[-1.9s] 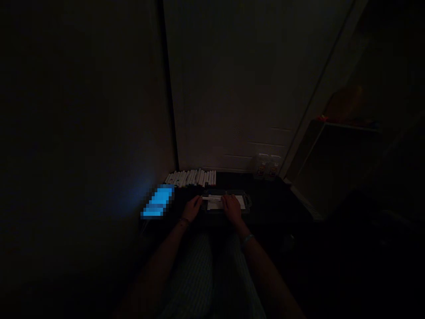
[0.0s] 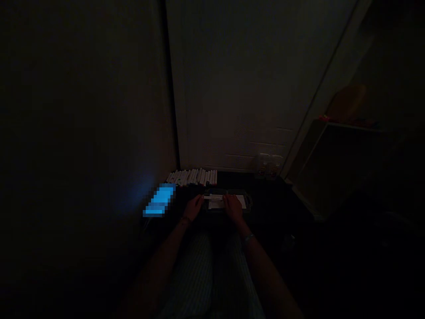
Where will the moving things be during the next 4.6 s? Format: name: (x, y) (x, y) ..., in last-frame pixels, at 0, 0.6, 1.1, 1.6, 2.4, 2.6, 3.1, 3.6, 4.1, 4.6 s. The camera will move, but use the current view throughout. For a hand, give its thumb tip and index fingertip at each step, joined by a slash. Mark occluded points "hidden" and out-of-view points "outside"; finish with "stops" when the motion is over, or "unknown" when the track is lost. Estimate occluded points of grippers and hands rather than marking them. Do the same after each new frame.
left hand: (204, 198)/(206, 199) (204, 198)/(206, 200) (204, 198)/(206, 199) (205, 198)/(206, 198) (215, 197)/(215, 191) (217, 192)/(219, 190) (217, 206)/(221, 199) (212, 200)/(212, 198) stops

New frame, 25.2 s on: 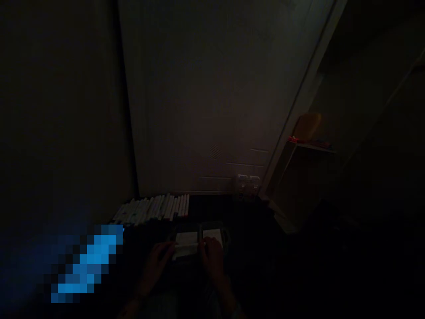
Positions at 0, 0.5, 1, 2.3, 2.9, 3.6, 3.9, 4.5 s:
white marker pen: (187, 246) (186, 248) (185, 246) (177, 255) (184, 249) (185, 244) stops
right hand: (202, 242)/(199, 243) (201, 245)/(199, 246) (201, 245)/(199, 245) (183, 254)/(181, 251) (199, 243)/(198, 243) (202, 242)/(199, 242) (202, 243)/(199, 245) (201, 243)/(199, 246)

